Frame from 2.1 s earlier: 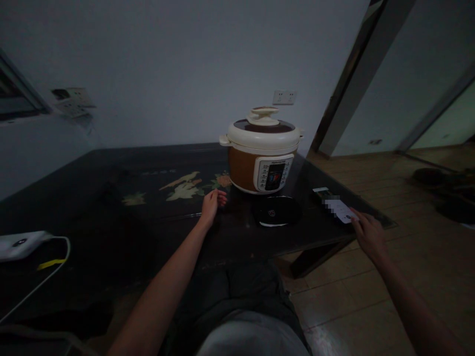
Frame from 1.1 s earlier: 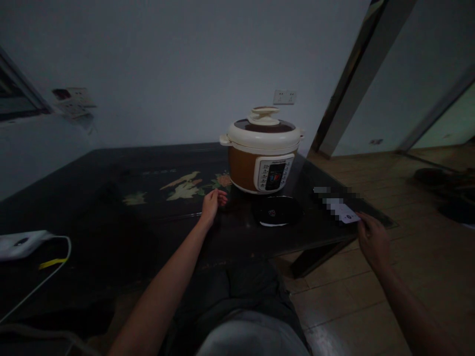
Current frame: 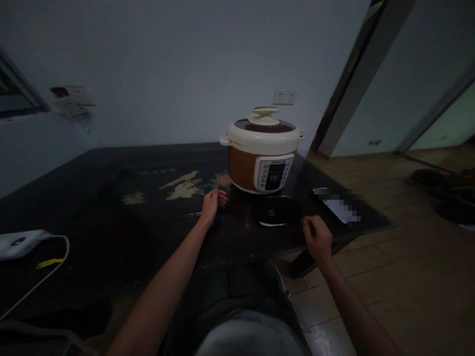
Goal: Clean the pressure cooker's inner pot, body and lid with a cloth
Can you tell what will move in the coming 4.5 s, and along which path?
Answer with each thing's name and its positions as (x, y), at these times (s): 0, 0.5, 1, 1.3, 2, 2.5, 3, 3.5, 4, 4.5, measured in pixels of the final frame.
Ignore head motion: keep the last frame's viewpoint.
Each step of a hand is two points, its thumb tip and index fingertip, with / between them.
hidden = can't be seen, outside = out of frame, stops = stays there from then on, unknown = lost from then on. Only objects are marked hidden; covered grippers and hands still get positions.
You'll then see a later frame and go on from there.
right hand: (306, 222)/(303, 223) (302, 221)/(301, 222) (302, 221)/(301, 222) (302, 221)/(301, 223) (301, 222)/(300, 223) (301, 222)/(300, 223) (301, 222)/(300, 223) (301, 222)/(300, 223) (301, 223)/(300, 224) (323, 232)/(317, 227)

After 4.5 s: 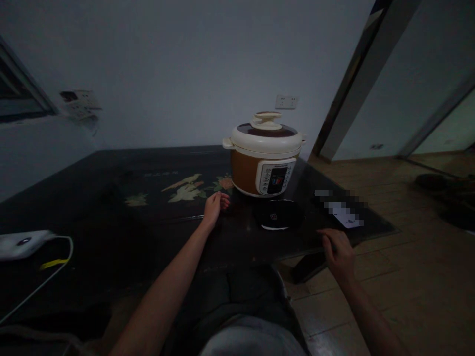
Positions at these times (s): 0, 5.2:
brown and cream pressure cooker: (264, 158) (258, 144)
right hand: (325, 237)/(319, 232) (294, 116)/(279, 120)

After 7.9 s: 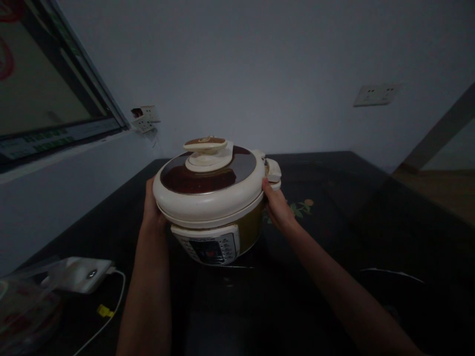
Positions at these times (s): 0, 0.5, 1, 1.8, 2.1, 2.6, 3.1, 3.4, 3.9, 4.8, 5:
black cloth with white edge: (393, 298) (393, 298) (393, 298) (397, 313) (392, 311) (263, 324) (211, 307) (218, 309) (221, 312) (212, 311) (212, 311)
right hand: (264, 178)/(257, 167) (271, 186)/(260, 173) (391, 251)/(376, 241) (439, 306)/(440, 301) (450, 312)/(435, 292) (305, 321)/(295, 311) (243, 302)/(231, 294) (234, 334)/(228, 299) (238, 333)/(227, 301) (288, 190)/(281, 183) (274, 183)/(263, 178)

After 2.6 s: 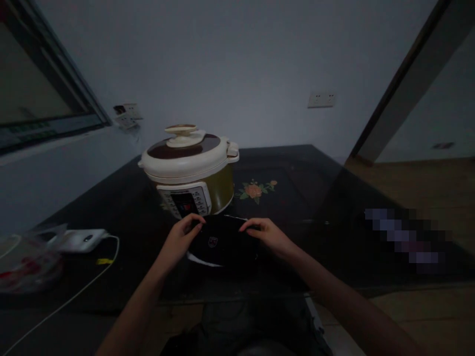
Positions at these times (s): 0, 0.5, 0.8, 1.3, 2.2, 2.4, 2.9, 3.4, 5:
black cloth with white edge: (221, 241) (188, 247) (194, 248) (196, 250) (188, 246) stops
left hand: (204, 224)/(204, 224) (169, 234)/(173, 232) (184, 241)/(186, 230) (194, 248)/(190, 230) (132, 165)/(153, 164) (138, 157)/(157, 155) (146, 157)/(157, 155) (147, 156)/(158, 155) (151, 157)/(160, 157)
right hand: (245, 232)/(241, 229) (212, 241)/(203, 235) (204, 257)/(201, 240) (207, 256)/(200, 241) (238, 157)/(237, 156) (229, 153)/(226, 154) (221, 154)/(221, 152) (220, 152)/(221, 151) (234, 150)/(226, 152)

